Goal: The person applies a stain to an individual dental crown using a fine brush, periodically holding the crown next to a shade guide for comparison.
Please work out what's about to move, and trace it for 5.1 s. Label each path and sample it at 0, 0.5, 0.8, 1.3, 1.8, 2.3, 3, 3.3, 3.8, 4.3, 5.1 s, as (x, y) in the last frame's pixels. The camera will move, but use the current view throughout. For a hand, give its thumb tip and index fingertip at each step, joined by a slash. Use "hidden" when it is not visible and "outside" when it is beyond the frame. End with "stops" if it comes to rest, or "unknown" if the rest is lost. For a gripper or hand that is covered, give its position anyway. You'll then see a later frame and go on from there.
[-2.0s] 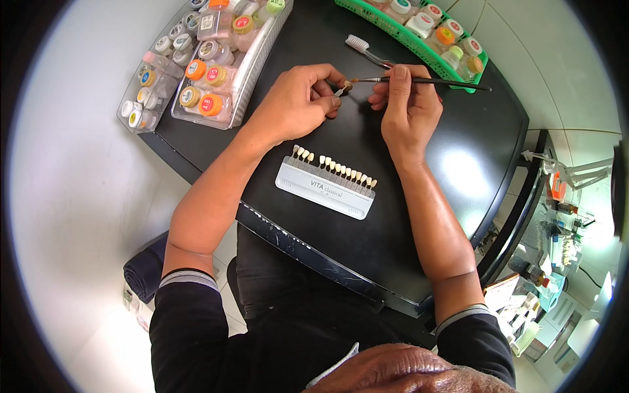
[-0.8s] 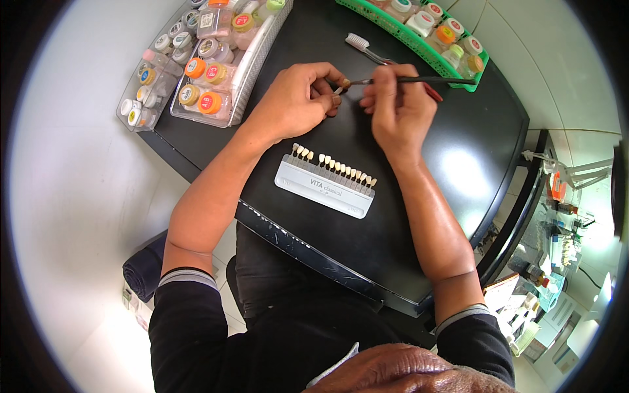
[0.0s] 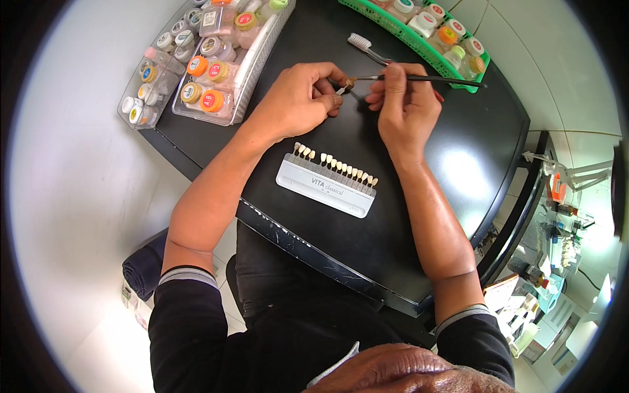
fine black-handled brush: (418, 78) (417, 77) (422, 77) (430, 86) (400, 77) (402, 88) (415, 84) (442, 92) (403, 89) (413, 93) (381, 95)
tooth shade tab on a stem: (341, 90) (341, 90) (342, 91) (344, 73) (356, 72) (360, 77) (351, 69) (343, 70) (340, 73) (342, 72) (353, 76)
left hand: (331, 100)/(343, 89) (337, 101)/(346, 90) (335, 102)/(345, 89) (343, 87)/(347, 71) (350, 80)/(350, 72) (353, 82)/(357, 75) (346, 79)/(351, 66) (339, 77)/(344, 67) (337, 81)/(343, 72) (337, 80)/(342, 73) (345, 79)/(347, 73)
right hand: (388, 65)/(382, 72) (388, 66)/(382, 76) (396, 64)/(389, 73) (416, 68)/(406, 68) (374, 71)/(366, 60) (365, 76)/(374, 67) (376, 70)/(378, 59) (440, 72)/(410, 60) (371, 70)/(370, 70) (379, 76)/(371, 84) (358, 82)/(361, 63)

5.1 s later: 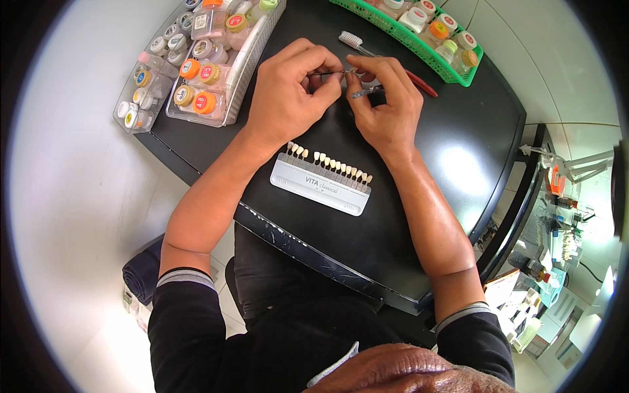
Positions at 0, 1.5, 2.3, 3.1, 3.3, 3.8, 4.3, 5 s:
fine black-handled brush: (371, 90) (377, 96) (365, 100) (364, 100) (372, 94) (325, 123) (331, 113) (344, 105)
tooth shade tab on a stem: (343, 73) (348, 71) (341, 61) (339, 54) (331, 51) (281, 145) (293, 148) (313, 148)
left hand: (335, 76)/(337, 70) (340, 77)/(343, 69) (339, 70)/(339, 66) (339, 54)/(340, 50) (329, 55)/(332, 49) (277, 156)/(265, 134) (288, 161)/(275, 138) (313, 211)/(314, 199)
right hand: (348, 79)/(350, 59) (352, 76)/(359, 69) (344, 82)/(355, 76) (344, 77)/(346, 68) (353, 72)/(357, 66) (294, 141)/(289, 125) (299, 136)/(296, 124) (325, 130)/(328, 120)

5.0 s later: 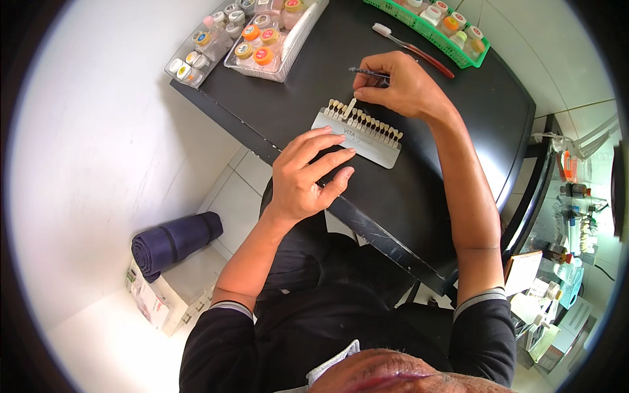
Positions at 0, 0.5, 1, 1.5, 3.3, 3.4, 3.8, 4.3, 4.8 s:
fine black-handled brush: (376, 75) (367, 76) (366, 78) (360, 87) (361, 88) (361, 88) (354, 91) (360, 84) (371, 68)
tooth shade tab on a stem: (358, 119) (358, 119) (358, 119) (358, 119) (358, 119) (358, 119) (354, 116) (350, 113) (355, 103)
right hand: (360, 94)/(362, 88) (355, 95)/(357, 89) (359, 90)/(358, 85) (356, 99)/(352, 92) (359, 103)/(364, 98) (359, 104)/(364, 99) (358, 109)/(360, 105) (359, 101)/(363, 100) (364, 88)/(370, 84)

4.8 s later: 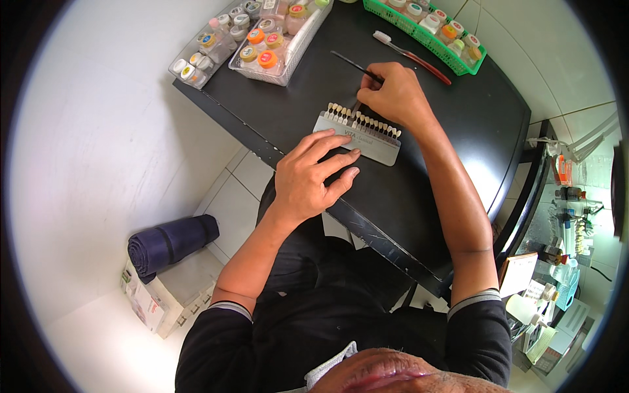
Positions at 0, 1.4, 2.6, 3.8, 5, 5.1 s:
fine black-handled brush: (371, 75) (368, 130) (359, 136) (361, 135) (365, 133) (365, 132)
tooth shade tab on a stem: (356, 108) (301, 111) (303, 120) stops
left hand: (353, 170)/(357, 155) (302, 123)/(304, 106) (297, 126)/(308, 115) (297, 127)/(308, 117) (305, 122)/(305, 118) (308, 125)/(307, 121)
right hand: (364, 94)/(370, 90) (358, 118)/(340, 113) (337, 129)/(329, 119) (337, 131)/(330, 121) (341, 124)/(334, 116) (341, 125)/(335, 116)

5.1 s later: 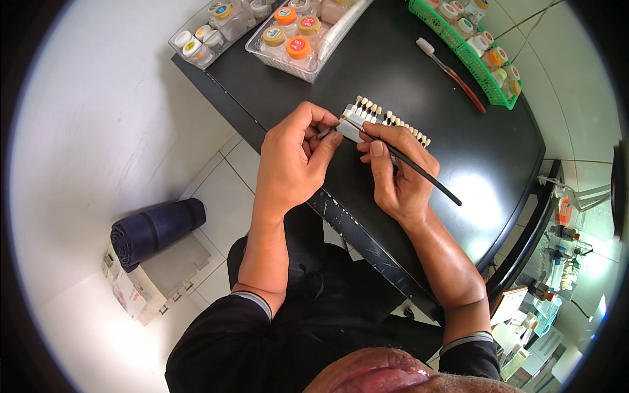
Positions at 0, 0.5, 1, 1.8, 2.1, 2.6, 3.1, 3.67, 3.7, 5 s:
left hand: (332, 132)/(331, 127) (323, 130)/(336, 115) (320, 129)/(335, 117) (326, 131)/(338, 119) (323, 129)/(336, 117) (323, 129)/(335, 118) (323, 129)/(334, 117) (326, 130)/(336, 120) (326, 131)/(336, 120) (328, 124)/(327, 124)
right hand: (374, 141)/(368, 131) (377, 138)/(371, 129) (374, 136)/(372, 126) (367, 138)/(364, 129) (369, 137)/(367, 128) (370, 134)/(371, 123) (361, 145)/(358, 133) (369, 139)/(362, 128) (369, 140)/(362, 129) (374, 130)/(371, 122)

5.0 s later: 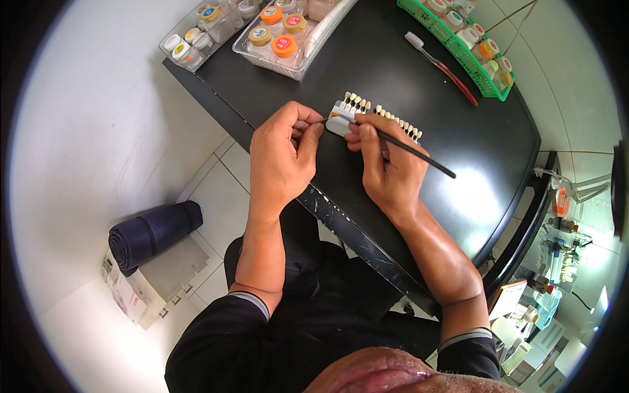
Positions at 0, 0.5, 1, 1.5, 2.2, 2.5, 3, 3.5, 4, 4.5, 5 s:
fine black-handled brush: (393, 140) (389, 145) (397, 148) (396, 143) (401, 148) (395, 147) (386, 154) (397, 144) (394, 152) (401, 144) (400, 143)
left hand: (318, 121)/(316, 121) (317, 122)/(317, 122) (317, 121)/(316, 122) (318, 122)/(316, 122) (317, 122)/(317, 122) (317, 122)/(317, 123) (318, 123)/(318, 124) (318, 122)/(318, 123) (316, 125)/(315, 125) (314, 122)/(319, 108) (313, 122)/(325, 108)
right hand: (363, 126)/(359, 118) (358, 127)/(356, 120) (363, 128)/(362, 120) (357, 130)/(357, 122) (363, 129)/(363, 122) (356, 133)/(356, 126) (355, 132)/(356, 123) (351, 137)/(352, 128) (359, 130)/(359, 121) (368, 127)/(364, 118) (368, 126)/(363, 117)

